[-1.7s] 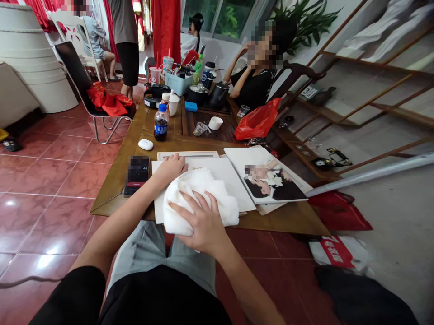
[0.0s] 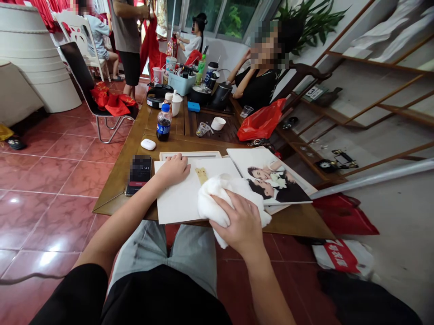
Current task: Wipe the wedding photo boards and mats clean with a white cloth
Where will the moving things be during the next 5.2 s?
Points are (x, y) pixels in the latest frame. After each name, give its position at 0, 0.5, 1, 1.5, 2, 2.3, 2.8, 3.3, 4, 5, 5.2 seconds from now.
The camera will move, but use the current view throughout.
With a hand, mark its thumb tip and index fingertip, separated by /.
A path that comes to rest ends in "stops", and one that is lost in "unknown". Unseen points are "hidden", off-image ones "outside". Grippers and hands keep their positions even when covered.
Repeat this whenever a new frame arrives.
white cloth: (227, 204) (237, 192) (227, 170) (241, 199) (217, 165) (213, 167) (225, 194) (223, 194) (215, 175) (222, 193) (218, 188)
right hand: (213, 215)/(210, 197) (219, 195)/(220, 181) (210, 173)/(210, 160) (224, 207)/(221, 188) (204, 168)/(201, 157) (201, 175)/(194, 163) (210, 214)/(202, 193) (205, 210)/(198, 190) (194, 183)/(192, 167) (198, 201)/(194, 183) (195, 195)/(192, 178)

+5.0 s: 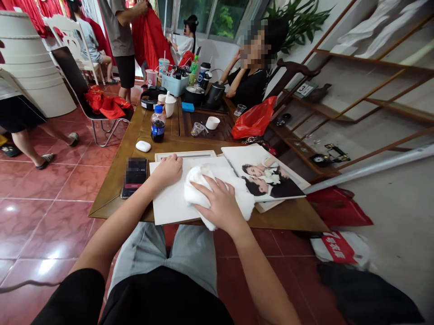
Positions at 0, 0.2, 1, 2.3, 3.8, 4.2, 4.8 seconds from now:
white cloth: (217, 191) (213, 187) (210, 198) (189, 200) (239, 196) (238, 193) (225, 169)
left hand: (179, 165)/(180, 165) (180, 165)/(179, 165) (180, 165)/(180, 166) (180, 165)/(179, 164) (180, 164)/(172, 155) (180, 163)/(172, 155) (180, 164)/(179, 163)
right hand: (194, 201)/(190, 183) (191, 195)/(187, 179) (187, 220)/(181, 199) (162, 237)/(158, 209) (219, 198)/(221, 185) (218, 194)/(218, 181) (208, 171)/(208, 159)

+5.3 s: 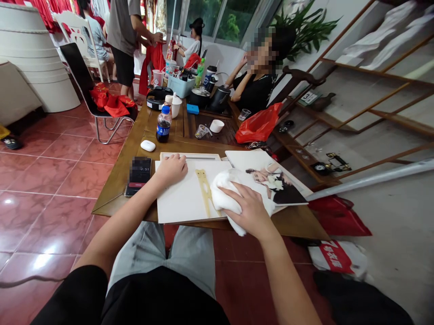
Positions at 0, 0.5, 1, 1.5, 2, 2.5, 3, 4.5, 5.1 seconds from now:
white cloth: (237, 194) (216, 167) (219, 187) (218, 190) (210, 176) (221, 202) (206, 200) (213, 171) (226, 204)
right hand: (222, 205)/(217, 188) (202, 170)/(198, 159) (204, 203)/(195, 186) (199, 201)/(193, 184) (191, 189)/(186, 173) (205, 227)/(196, 202) (178, 229)/(173, 202) (196, 175)/(193, 162) (209, 221)/(201, 199)

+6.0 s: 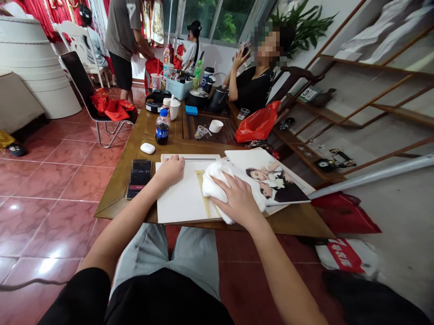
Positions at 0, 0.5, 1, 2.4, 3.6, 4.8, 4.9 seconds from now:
white cloth: (231, 187) (233, 187) (234, 184) (221, 205) (253, 147) (290, 177) (290, 177)
right hand: (211, 194)/(210, 177) (213, 193)/(212, 177) (214, 186)/(216, 171) (203, 222)/(199, 200) (245, 149)/(255, 136) (253, 205)/(250, 211) (253, 204)/(249, 211)

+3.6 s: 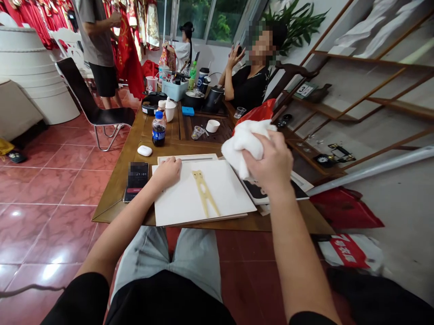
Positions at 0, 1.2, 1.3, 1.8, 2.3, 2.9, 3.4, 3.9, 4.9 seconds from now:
white cloth: (248, 147) (279, 174) stops
dark wedding photo board with white back and yellow stand: (202, 190) (202, 190) (203, 190) (203, 189) (208, 189) (208, 175) (205, 174) (330, 140) (203, 185)
left hand: (176, 167)/(179, 167) (177, 163)/(178, 164) (173, 163)/(173, 163) (160, 196)/(157, 206) (165, 194)/(160, 197) (151, 192)/(143, 188) (155, 198)/(148, 192) (170, 177)/(164, 157) (167, 174)/(162, 171)
right hand: (240, 150)/(249, 136) (250, 205)/(248, 211) (250, 204)/(247, 210) (248, 204)/(245, 207) (258, 204)/(254, 208) (223, 228)/(258, 205) (216, 197)/(200, 188) (274, 195)/(269, 175) (251, 203)/(245, 204)

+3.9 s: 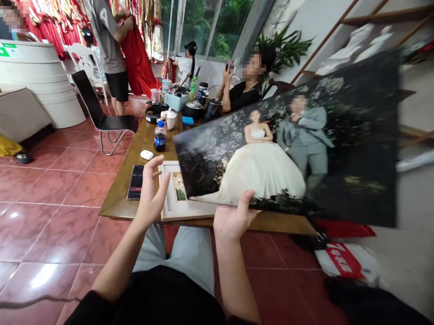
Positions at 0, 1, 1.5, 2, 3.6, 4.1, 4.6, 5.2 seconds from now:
dark wedding photo board with white back and yellow stand: (288, 149) (198, 185) (195, 187) stops
small orange bottle with white cap: (164, 117) (164, 117) (164, 117) (164, 117) hidden (215, 123) (204, 273) (181, 260)
left hand: (170, 173)/(165, 158) (167, 174)/(163, 172) stops
right hand: (250, 190)/(250, 176) (239, 201)/(234, 203) (236, 202)/(239, 202) (232, 200)/(234, 202) (180, 247)/(176, 245) (180, 243)/(176, 245) unknown

